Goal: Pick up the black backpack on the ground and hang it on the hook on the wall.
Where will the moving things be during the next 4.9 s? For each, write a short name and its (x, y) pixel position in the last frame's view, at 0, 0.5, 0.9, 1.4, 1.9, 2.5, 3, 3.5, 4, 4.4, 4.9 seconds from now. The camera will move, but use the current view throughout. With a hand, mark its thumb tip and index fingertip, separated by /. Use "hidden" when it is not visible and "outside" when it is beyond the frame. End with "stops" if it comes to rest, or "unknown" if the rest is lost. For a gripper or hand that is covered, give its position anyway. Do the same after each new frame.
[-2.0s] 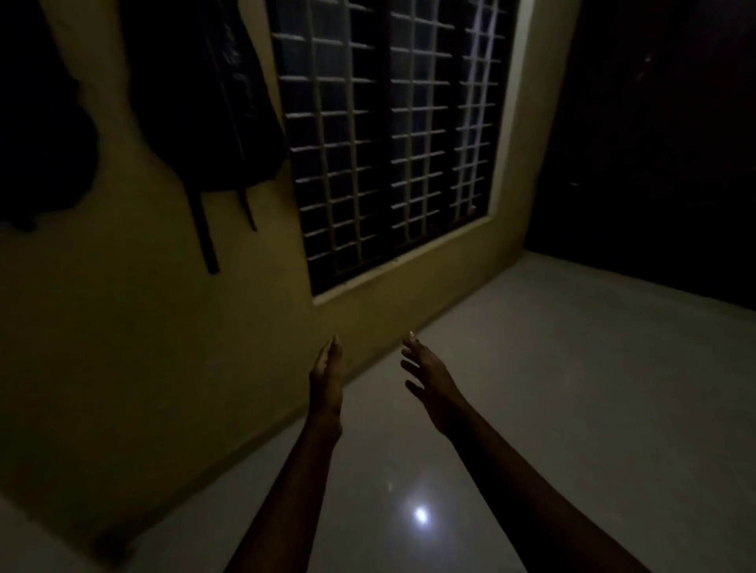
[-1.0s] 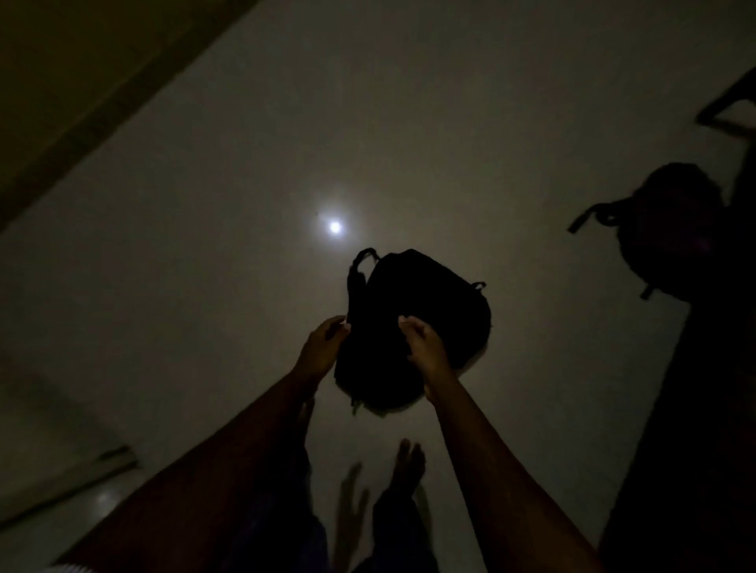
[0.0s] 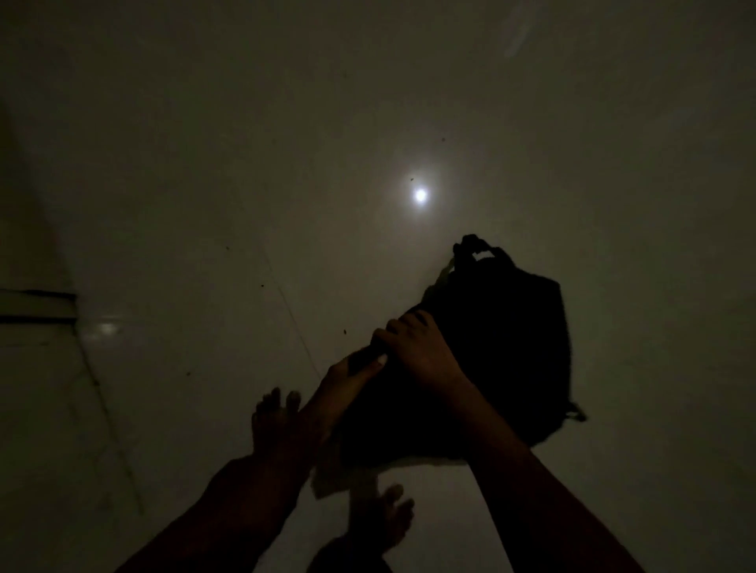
black backpack with green zipper pull: (478, 360) (248, 566) hidden hidden hidden hidden hidden hidden hidden hidden hidden
left hand: (391, 356)/(379, 345) (240, 489)/(265, 446) unknown
right hand: (381, 370)/(388, 366) outside/(329, 347) unknown

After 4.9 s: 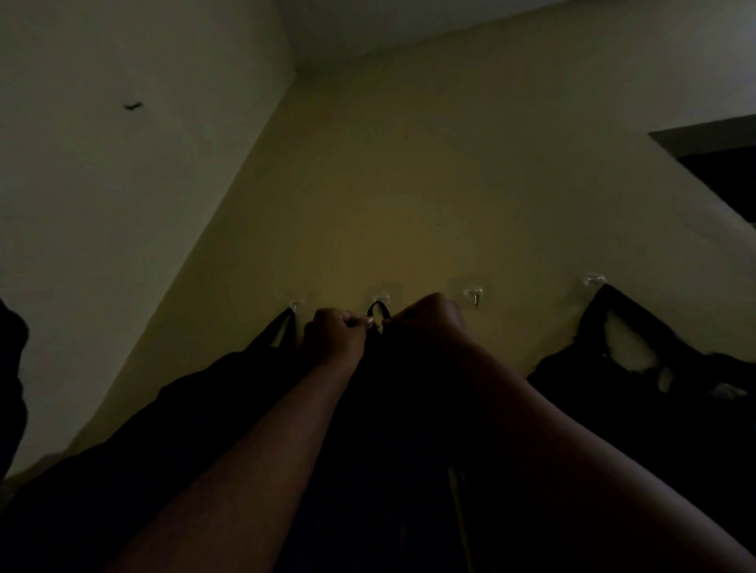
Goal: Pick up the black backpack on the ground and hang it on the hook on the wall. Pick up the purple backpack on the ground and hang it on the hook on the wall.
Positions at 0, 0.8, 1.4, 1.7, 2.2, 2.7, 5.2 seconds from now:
black backpack with green zipper pull: (392, 463) (387, 483) outside outside outside hidden hidden
left hand: (370, 315)/(366, 321) (368, 320)/(359, 323) (368, 491)/(362, 472) unknown
right hand: (387, 323)/(396, 325) (400, 311)/(408, 315) (568, 452)/(516, 482) unknown

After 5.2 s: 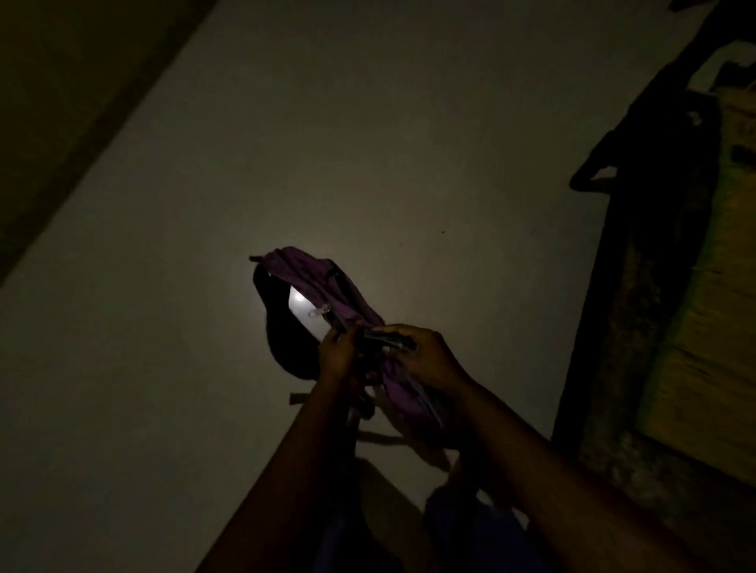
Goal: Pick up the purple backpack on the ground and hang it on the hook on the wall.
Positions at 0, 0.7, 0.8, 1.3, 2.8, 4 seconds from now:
purple backpack: (348, 331) outside outside outside outside hidden
left hand: (359, 328)/(358, 330) outside outside outside outside unknown
right hand: (383, 342)/(381, 326) outside/(20, 382) outside outside outside unknown

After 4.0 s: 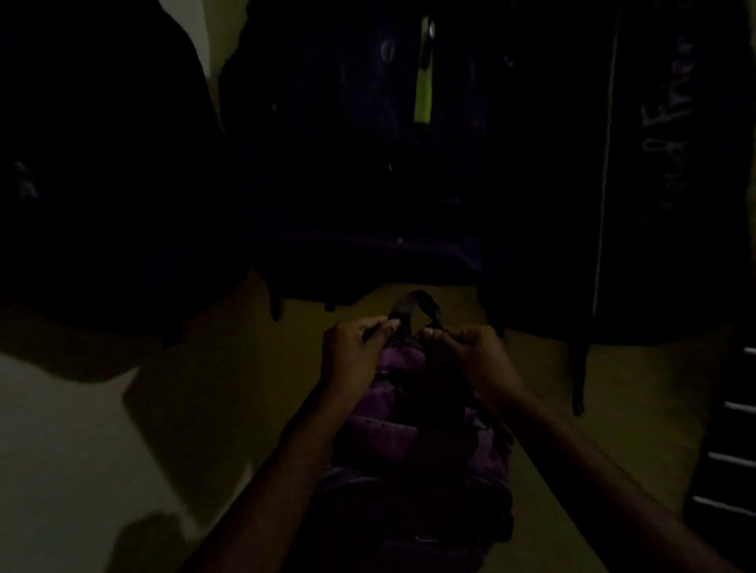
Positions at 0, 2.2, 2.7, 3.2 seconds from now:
purple backpack: (411, 455) (506, 19) (502, 23) (517, 44)
left hand: (396, 316)/(387, 309) outside outside outside
right hand: (423, 331)/(419, 345) outside outside outside

